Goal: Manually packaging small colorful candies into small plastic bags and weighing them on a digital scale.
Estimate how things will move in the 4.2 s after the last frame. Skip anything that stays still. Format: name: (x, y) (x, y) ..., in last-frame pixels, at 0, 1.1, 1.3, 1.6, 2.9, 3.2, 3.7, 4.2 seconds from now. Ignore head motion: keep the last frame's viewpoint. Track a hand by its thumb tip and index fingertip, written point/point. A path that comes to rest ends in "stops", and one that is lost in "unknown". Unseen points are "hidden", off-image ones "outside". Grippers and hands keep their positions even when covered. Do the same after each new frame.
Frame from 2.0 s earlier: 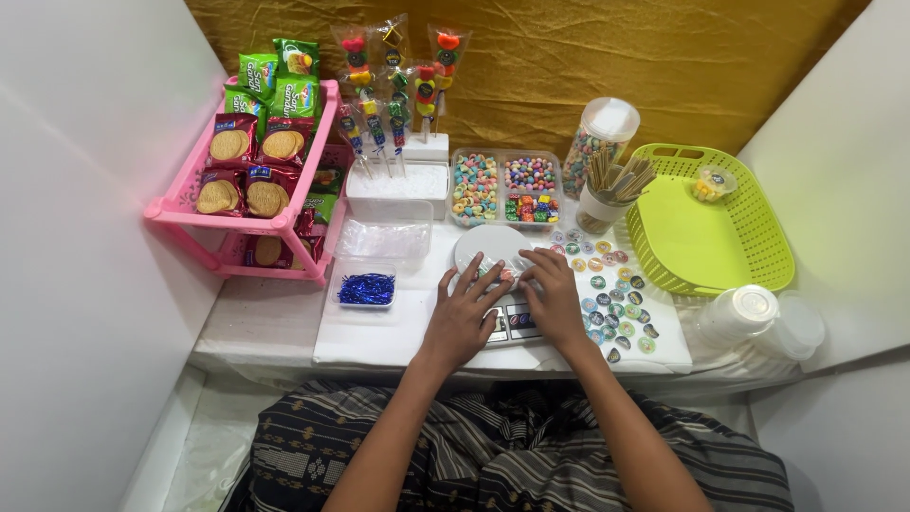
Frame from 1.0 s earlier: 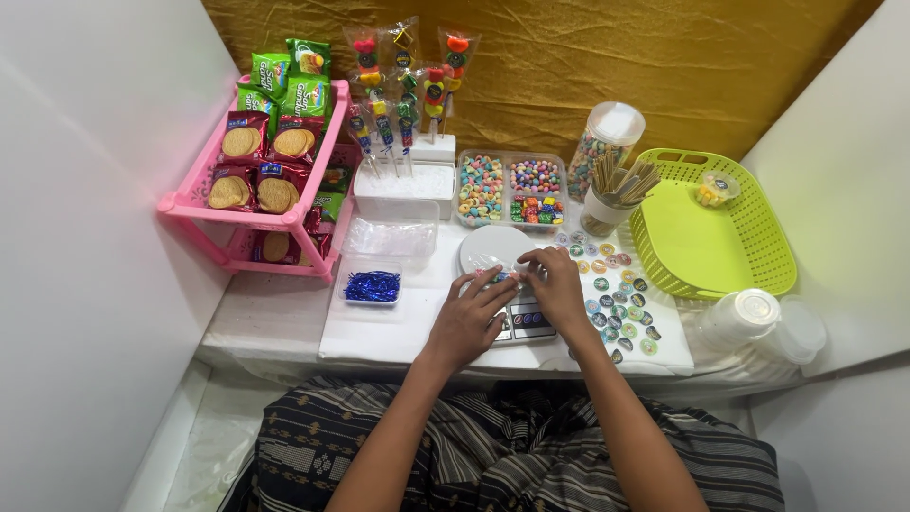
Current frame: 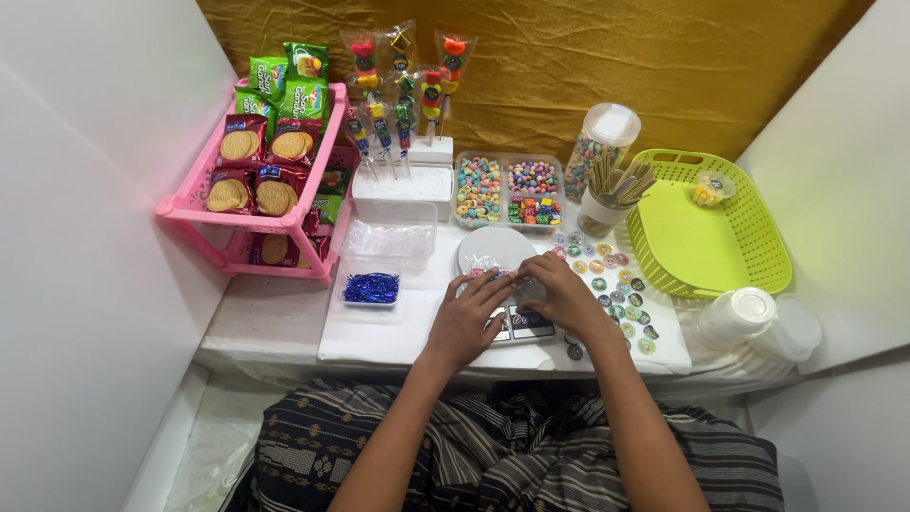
right hand: (522, 306)/(518, 280) (518, 303)/(515, 280) (529, 298)/(516, 282) (527, 297)/(515, 282) (525, 282)/(519, 278) stops

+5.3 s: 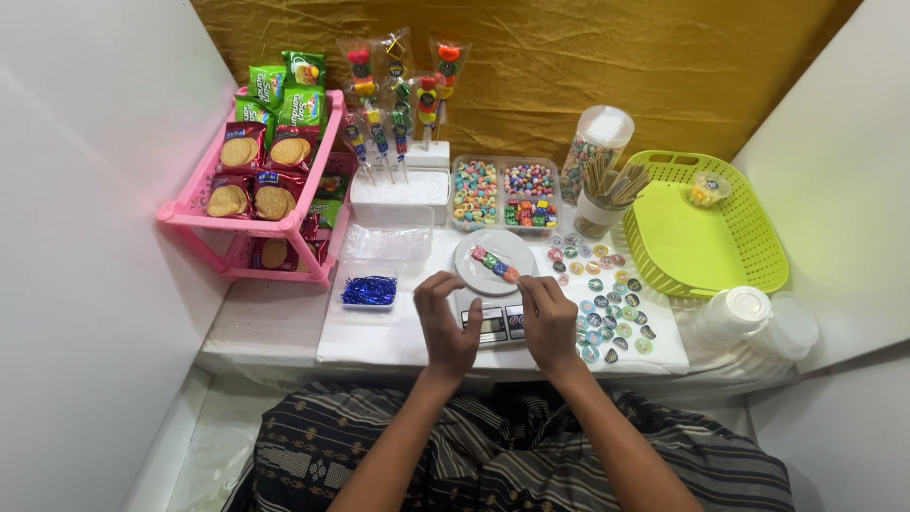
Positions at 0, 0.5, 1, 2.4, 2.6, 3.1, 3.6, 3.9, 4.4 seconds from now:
colorful candy skewer in clear bag: (495, 265) (477, 283) (466, 289) (499, 263) (498, 265) stops
left hand: (480, 298)/(467, 283) (494, 303)/(484, 293) (502, 299)/(495, 293) (354, 288)/(366, 276) (373, 280)/(388, 279) (373, 287)/(380, 282) (373, 275)/(377, 275) (374, 277)/(378, 273) (378, 276)/(371, 279)
right hand: (520, 279)/(517, 283) (506, 294)/(499, 293) (501, 299)/(491, 305) (528, 279)/(521, 286) stops

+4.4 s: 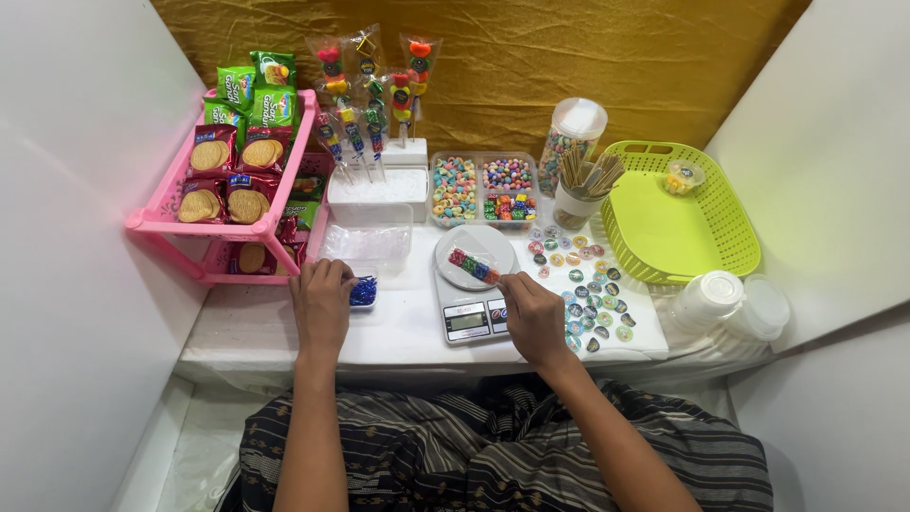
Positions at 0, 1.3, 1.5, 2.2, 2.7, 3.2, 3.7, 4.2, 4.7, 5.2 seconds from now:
colorful candy skewer in clear bag: (473, 266) (475, 266) (476, 266) (476, 266) (454, 287) (439, 305) (437, 301) (445, 290) (451, 287) (466, 277)
blue twist tie: (357, 280) (345, 270) (343, 270) (339, 263) (423, 289) hidden hidden hidden (477, 302) (488, 301)
left hand: (358, 276)/(352, 280) (345, 276)/(341, 279) (343, 275)/(339, 276) (340, 266)/(337, 270) (450, 293)/(443, 287) (473, 316)/(460, 303) (473, 313)/(460, 299) (473, 305)/(471, 311) (485, 306)/(485, 308) (487, 330)/(490, 308)
right hand: (501, 278)/(497, 285) (502, 279)/(498, 286) (503, 280)/(499, 287) (502, 279)/(496, 284) (481, 295)/(474, 302) (471, 305)/(469, 311) (469, 304)/(466, 303) (478, 294)/(471, 298) (492, 290)/(475, 297) (508, 286)/(490, 290)

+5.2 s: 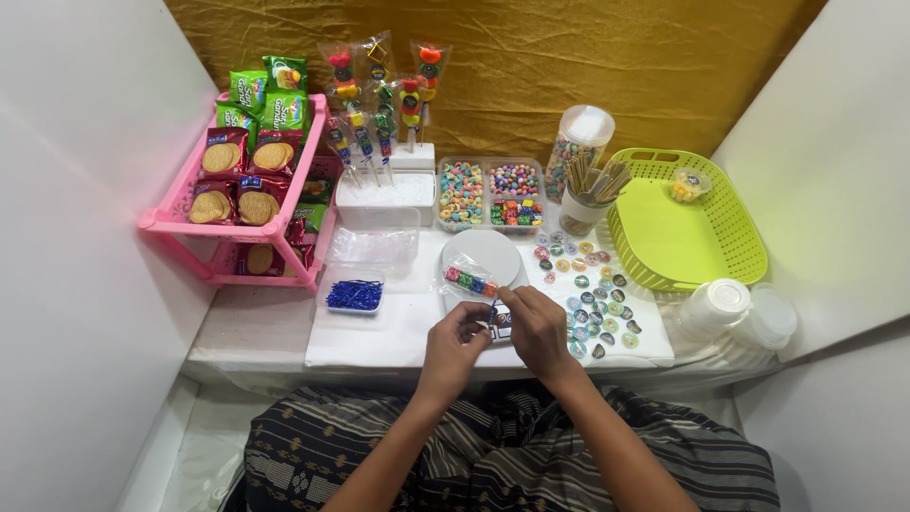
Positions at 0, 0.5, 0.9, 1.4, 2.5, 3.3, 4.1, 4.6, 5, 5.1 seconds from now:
colorful candy skewer in clear bag: (471, 282) (456, 294) (456, 325) (419, 381) (453, 315) (460, 290) (441, 317) (447, 307) (458, 294) (460, 291)
blue twist tie: (492, 306) (482, 311) (474, 334) (463, 368) (486, 314) (492, 288) (473, 318) (481, 315) (486, 313) (489, 311)
left hand: (491, 335)/(495, 313) (478, 313)/(485, 316) (468, 316)/(464, 317) (455, 362)/(458, 355) (462, 310)/(461, 298) (455, 298)/(421, 269) (471, 323)/(473, 287) (485, 324)/(484, 332) (491, 320)/(490, 329) (491, 321)/(493, 330)
right hand: (512, 291)/(494, 295) (495, 299)/(481, 303) (477, 326)/(469, 332) (462, 366)/(461, 375) (488, 320)/(486, 327) (498, 291)/(486, 293) (476, 316)/(471, 317) (484, 309)/(474, 312) (493, 298)/(480, 304) (495, 298)/(483, 302)

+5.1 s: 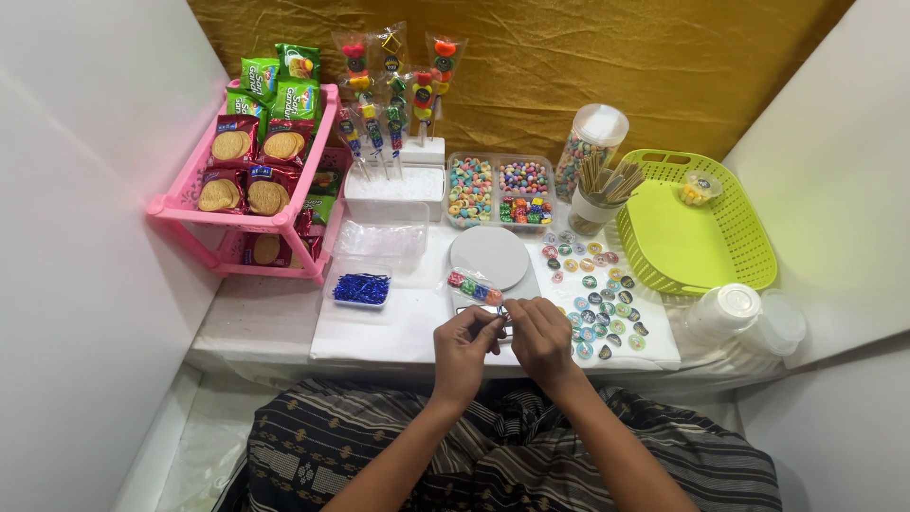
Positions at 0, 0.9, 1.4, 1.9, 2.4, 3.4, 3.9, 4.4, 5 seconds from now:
colorful candy skewer in clear bag: (475, 289) (430, 386) (478, 289) (455, 292) (470, 303) (484, 301) (471, 305) stops
blue twist tie: (503, 310) (467, 358) (509, 310) (487, 302) (483, 326) (494, 323) (476, 333) stops
left hand: (504, 320)/(506, 329) (467, 357)/(459, 360) (504, 321)/(500, 326) (475, 294)/(477, 284) (489, 331)/(486, 292) (498, 321)/(488, 299) (480, 314)/(476, 305) stops
right hand: (511, 297)/(498, 300) (476, 361)/(459, 368) (523, 297)/(508, 308) (488, 308)/(494, 298) (488, 316)/(488, 311) (503, 312)/(506, 306) (558, 278)/(556, 274) (600, 303)/(597, 293) (605, 297)/(603, 298)

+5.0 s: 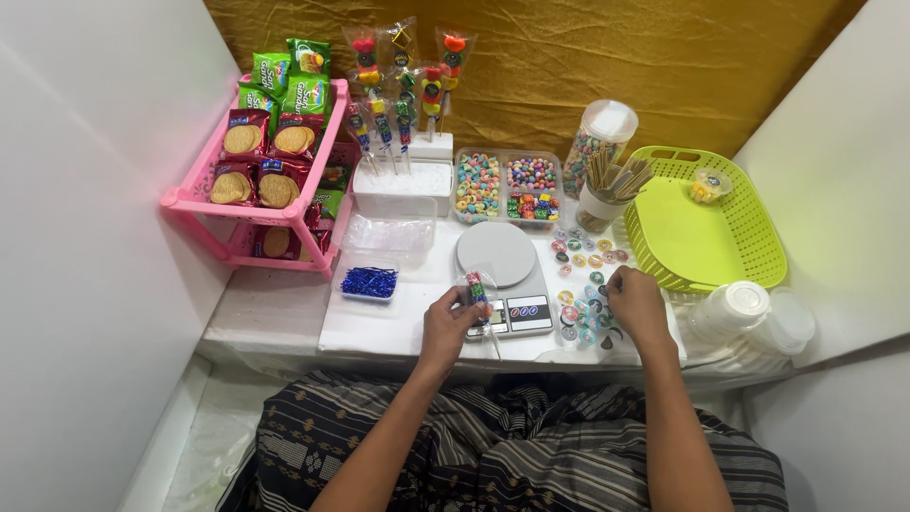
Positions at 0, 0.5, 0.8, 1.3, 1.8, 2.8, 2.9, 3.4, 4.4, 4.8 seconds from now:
colorful candy skewer in clear bag: (478, 296) (479, 293) (478, 293) (483, 297) (490, 297) (494, 301) stops
dark round sticker: (604, 290) (601, 292) (600, 288) (549, 276) (490, 298) stops
left hand: (484, 309)/(481, 296) (485, 308)/(480, 297) (486, 308)/(481, 296) (488, 309)/(483, 299) (496, 314)/(492, 302) (497, 317)/(495, 308) (497, 319)/(496, 310) (494, 318)/(496, 308) stops
right hand: (612, 292)/(610, 293) (609, 294)/(607, 294) (610, 291)/(609, 296) (557, 277)/(552, 272) (504, 304)/(499, 299) (500, 303)/(499, 290) (497, 302)/(502, 278) (492, 303)/(504, 270) (491, 310)/(500, 275) (496, 303)/(507, 274)

